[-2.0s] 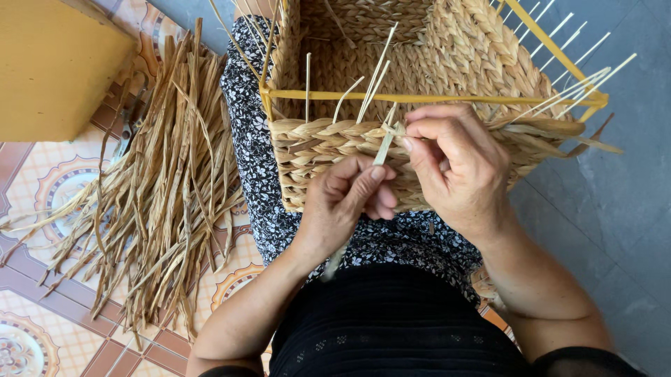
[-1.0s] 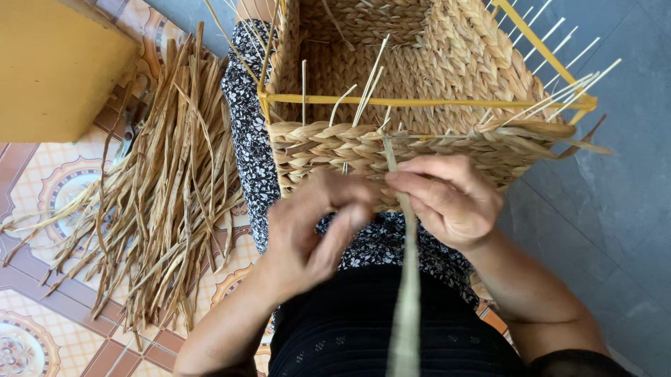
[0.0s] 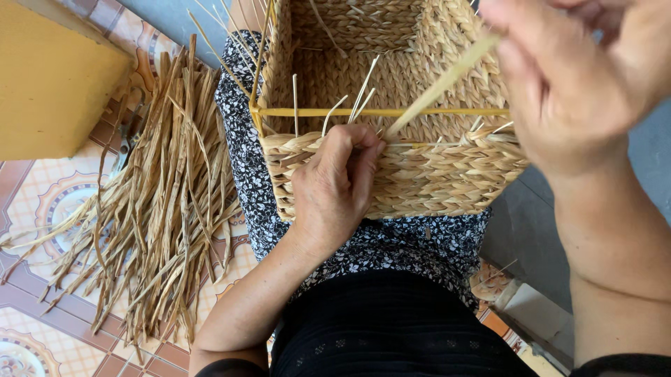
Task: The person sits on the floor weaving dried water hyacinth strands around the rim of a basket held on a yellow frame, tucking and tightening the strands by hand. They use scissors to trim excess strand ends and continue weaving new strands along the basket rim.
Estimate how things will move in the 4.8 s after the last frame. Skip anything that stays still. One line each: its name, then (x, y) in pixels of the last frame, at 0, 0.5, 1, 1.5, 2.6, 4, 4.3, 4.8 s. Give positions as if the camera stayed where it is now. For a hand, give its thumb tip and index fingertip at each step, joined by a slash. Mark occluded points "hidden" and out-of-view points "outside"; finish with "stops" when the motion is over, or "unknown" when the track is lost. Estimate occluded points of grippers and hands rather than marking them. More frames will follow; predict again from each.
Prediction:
dried water hyacinth strand: (456, 73) (423, 208) (430, 164) (397, 64) (394, 69) (393, 72) (390, 76) (383, 88)
left hand: (377, 147)/(365, 142) (376, 148)/(365, 142) (380, 145)/(364, 140) (356, 180)/(375, 157) (359, 185)/(380, 153) (375, 174)/(373, 158) (382, 166)/(373, 157) (359, 166)/(370, 141)
right hand: (477, 42)/(475, 9) (414, 201)/(416, 190) (436, 118)/(427, 102) (422, 34)/(413, 48) (379, 99)/(373, 92) (378, 130)/(373, 131) (385, 130)/(379, 134) (439, 166)/(441, 146)

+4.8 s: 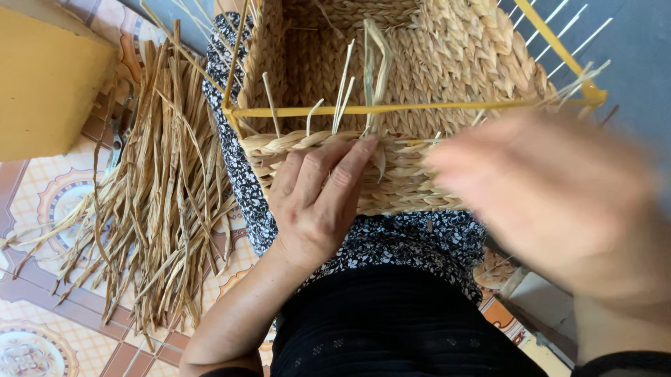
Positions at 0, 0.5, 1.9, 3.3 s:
dried water hyacinth strand: (380, 73) (400, 175) (496, 72) (428, 142)
left hand: (355, 160)/(365, 134) (362, 152)/(372, 125) (383, 139)/(383, 128) (383, 141)/(368, 140)
right hand: (441, 162)/(443, 140) (423, 214)/(425, 214) (622, 13)/(621, 3) (456, 17)/(433, 14)

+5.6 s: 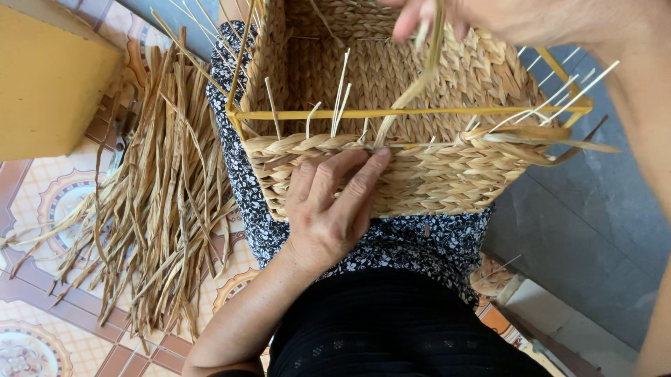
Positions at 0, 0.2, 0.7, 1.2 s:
dried water hyacinth strand: (430, 65) (421, 78) stops
right hand: (436, 16)/(397, 26) (391, 95)/(353, 80) (387, 116)/(377, 107) (385, 133)/(369, 113)

